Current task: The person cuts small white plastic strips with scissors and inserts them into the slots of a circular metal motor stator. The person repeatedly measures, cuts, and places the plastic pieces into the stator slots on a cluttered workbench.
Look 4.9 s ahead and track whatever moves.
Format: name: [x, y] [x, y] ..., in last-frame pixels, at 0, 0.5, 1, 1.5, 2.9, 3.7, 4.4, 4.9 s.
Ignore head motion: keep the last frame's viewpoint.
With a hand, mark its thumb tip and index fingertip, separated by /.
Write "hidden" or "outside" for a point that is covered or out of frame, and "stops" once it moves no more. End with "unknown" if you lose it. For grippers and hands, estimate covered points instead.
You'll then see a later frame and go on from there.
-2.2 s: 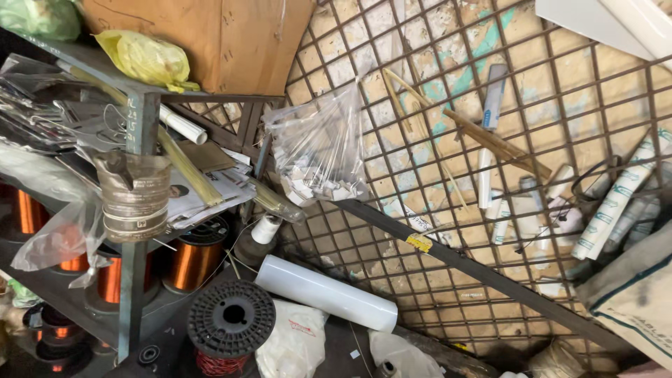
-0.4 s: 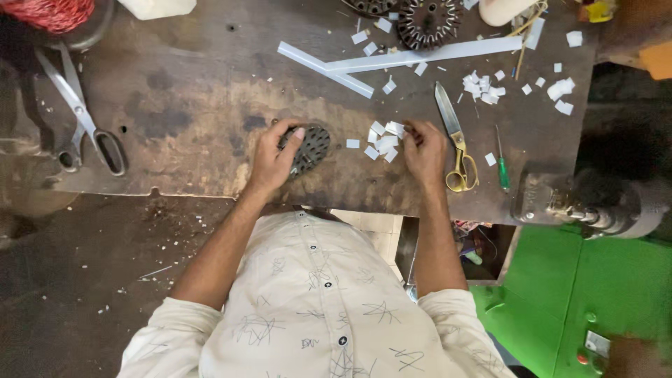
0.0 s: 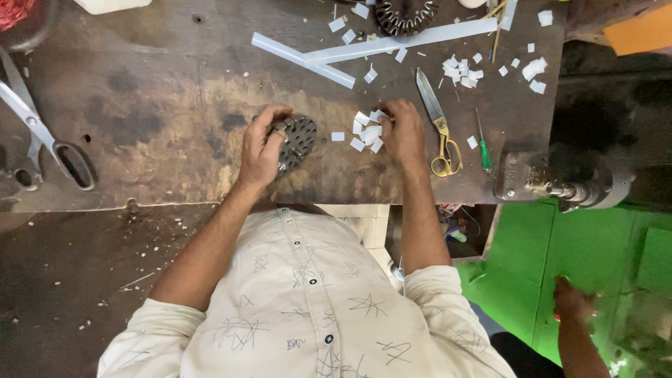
round slotted metal stator: [294, 143] [291, 138] [285, 136] [287, 133] [283, 135] [275, 139] [273, 134] [270, 135]
small white plastic piece: [382, 114] [308, 124] [293, 129] [294, 127] hidden hidden hidden hidden
small white plastic piece: hidden hidden hidden hidden [327, 119] [284, 131] [275, 131] [275, 127]
left hand: [280, 131]/[289, 112] [279, 123]/[290, 112] [274, 125]/[283, 105] [274, 123]/[282, 104] [283, 132]/[271, 110] [264, 130]/[272, 121] [265, 128]/[265, 107] [261, 127]/[257, 107]
right hand: [383, 119]/[381, 108] [309, 137]/[311, 126] [300, 128]/[301, 134] [293, 133]/[296, 126] [329, 137]/[330, 125] [290, 133]/[292, 138] [283, 137]/[283, 130] [280, 134]/[294, 108]

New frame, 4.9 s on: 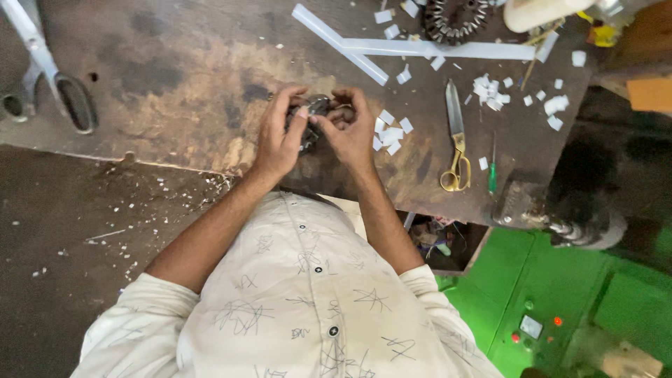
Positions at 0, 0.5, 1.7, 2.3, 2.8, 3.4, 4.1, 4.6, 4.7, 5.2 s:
round slotted metal stator: [311, 119] [312, 117] [321, 123] [318, 117] [316, 121] [318, 116] [318, 120] [322, 128] [325, 122] [317, 123]
small white plastic piece: hidden [410, 119] [328, 109] [315, 110] [318, 114] hidden hidden hidden hidden hidden
small white plastic piece: hidden hidden hidden [406, 132] [406, 132] [411, 129] [407, 130] [366, 135] [353, 127] [322, 113]
left hand: [305, 108]/[303, 87] [312, 114]/[297, 91] [311, 114]/[322, 108] [310, 109]/[313, 90] [309, 111]/[312, 92] [319, 116]/[308, 89] [320, 117]/[315, 91] [325, 111]/[325, 100] [320, 105]/[319, 96] [309, 110]/[317, 100]
right hand: [315, 119]/[335, 95] [411, 125]/[415, 112] [326, 119]/[327, 116] [318, 115]/[324, 118] [317, 117]/[326, 102] [407, 136]/[407, 123] [416, 136]/[421, 130] [361, 144]/[366, 134] [343, 136]/[347, 126] [326, 117]/[326, 120]

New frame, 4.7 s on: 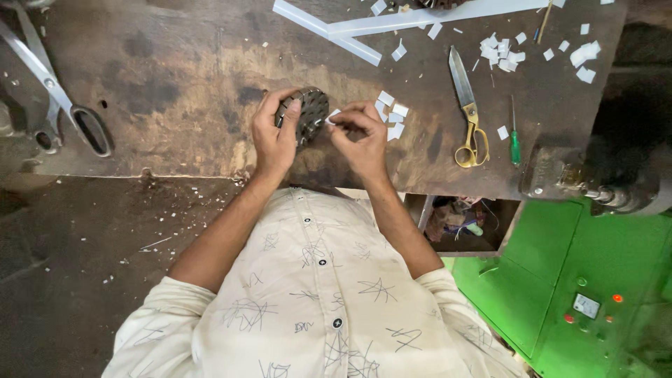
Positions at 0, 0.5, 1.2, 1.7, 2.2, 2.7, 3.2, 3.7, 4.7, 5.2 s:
round slotted metal stator: [306, 116] [297, 118] [290, 114] [295, 116] [302, 123] [303, 126] [294, 117] [294, 112] [289, 119] [298, 126]
small white plastic piece: [333, 117] [300, 107] [290, 108] hidden hidden hidden hidden hidden hidden hidden
small white plastic piece: hidden hidden hidden hidden [391, 118] [307, 107] [297, 108] [294, 109] hidden hidden
small white plastic piece: hidden hidden hidden hidden hidden hidden hidden hidden [376, 96] [317, 117]
left hand: [297, 100]/[296, 91] [287, 106]/[293, 95] [286, 105]/[284, 82] [301, 117]/[277, 85] [301, 118]/[291, 86] [291, 114]/[302, 104] [286, 109]/[290, 87] [283, 107]/[287, 87] [291, 113]/[269, 82] [296, 119]/[289, 88]
right hand: [330, 126]/[332, 116] [310, 111]/[310, 113] [301, 114]/[303, 108] [373, 101]/[374, 91] [389, 116]/[392, 107] [312, 119]/[315, 113] [301, 110]/[306, 113] [298, 114]/[302, 107] [382, 99]/[373, 87] [322, 130]/[325, 119]

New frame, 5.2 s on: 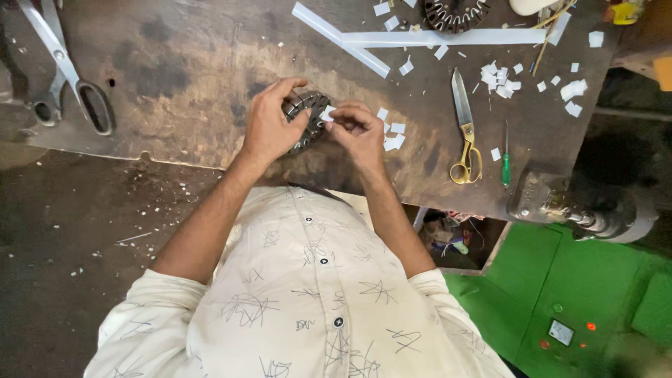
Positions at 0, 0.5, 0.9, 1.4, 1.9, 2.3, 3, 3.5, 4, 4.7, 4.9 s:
small white plastic piece: [327, 113] [322, 107] [309, 112] [307, 110] hidden hidden hidden hidden hidden hidden hidden
small white plastic piece: hidden hidden hidden hidden hidden [397, 125] [316, 104] [310, 107] [311, 114] hidden hidden
left hand: [307, 111]/[304, 81] [302, 112]/[313, 107] [298, 106]/[303, 81] [295, 104]/[298, 82] [304, 113]/[292, 79] [308, 112]/[295, 83] [295, 96]/[297, 85] [295, 102]/[299, 78] [295, 107]/[300, 87] [302, 109]/[286, 85] [302, 113]/[287, 91]
right hand: [330, 127]/[334, 116] [321, 118]/[324, 113] [318, 116]/[321, 116] [313, 115]/[314, 109] [347, 106]/[353, 97] [398, 126]/[401, 112] [317, 118]/[320, 106] [316, 110]/[318, 113] [313, 112]/[316, 107] [407, 86]/[427, 65] [409, 129]/[418, 111]

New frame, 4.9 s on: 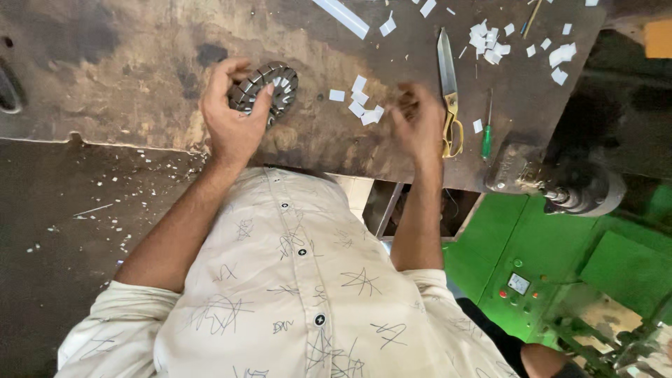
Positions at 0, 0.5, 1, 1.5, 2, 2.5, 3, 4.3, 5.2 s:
round slotted metal stator: [265, 92] [254, 92] [250, 91] [246, 91] [255, 88] [260, 85] [267, 78] [276, 74] [278, 71]
bunch of white plastic pieces: [364, 103] [359, 87] [362, 62] [373, 40] stops
small white plastic piece: [337, 96] [337, 96] [348, 68] [332, 67] [339, 32] stops
left hand: [267, 88]/[246, 62] [260, 84]/[242, 53] [258, 83]/[238, 51] [259, 81]/[240, 48] [265, 79]/[245, 42] [261, 79]/[245, 49] [263, 75]/[246, 48] [236, 69]/[239, 37] [238, 63]/[230, 34]
right hand: [388, 104]/[398, 84] [362, 96]/[373, 74] [365, 69]/[366, 47] [322, 96]/[331, 69] outside outside outside [268, 80]/[265, 68] [262, 71]/[258, 63]

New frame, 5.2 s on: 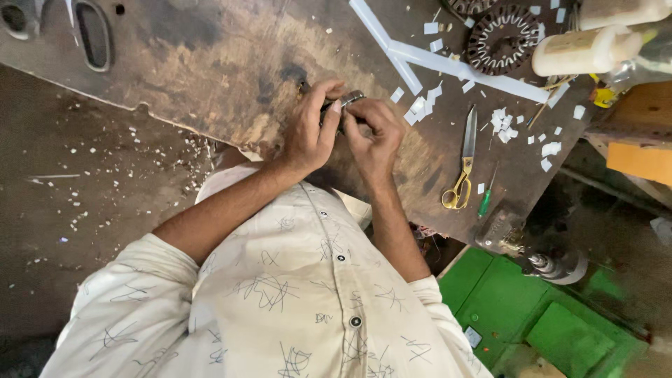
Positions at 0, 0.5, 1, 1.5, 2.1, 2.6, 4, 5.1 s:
gold-handled scissors: [466, 164] [466, 164] [466, 164] [466, 164] [446, 179] [358, 150] [361, 155] [360, 147]
small white plastic piece: [343, 107] [350, 106] [352, 98] [392, 106] [369, 91] [368, 91] [373, 92] [373, 97]
left hand: [336, 104]/[338, 81] [339, 104]/[339, 79] [344, 100]/[345, 81] [396, 100]/[391, 94] [367, 93]/[370, 78] [368, 94]/[370, 79] [371, 96]/[375, 81] [369, 98]/[373, 88]
right hand: [350, 115]/[350, 108] [353, 108]/[375, 86] [358, 103]/[374, 86] [440, 133]/[443, 121] [440, 198]/[430, 211] [382, 190]/[351, 191] [349, 190]/[368, 191] [348, 182]/[371, 190]

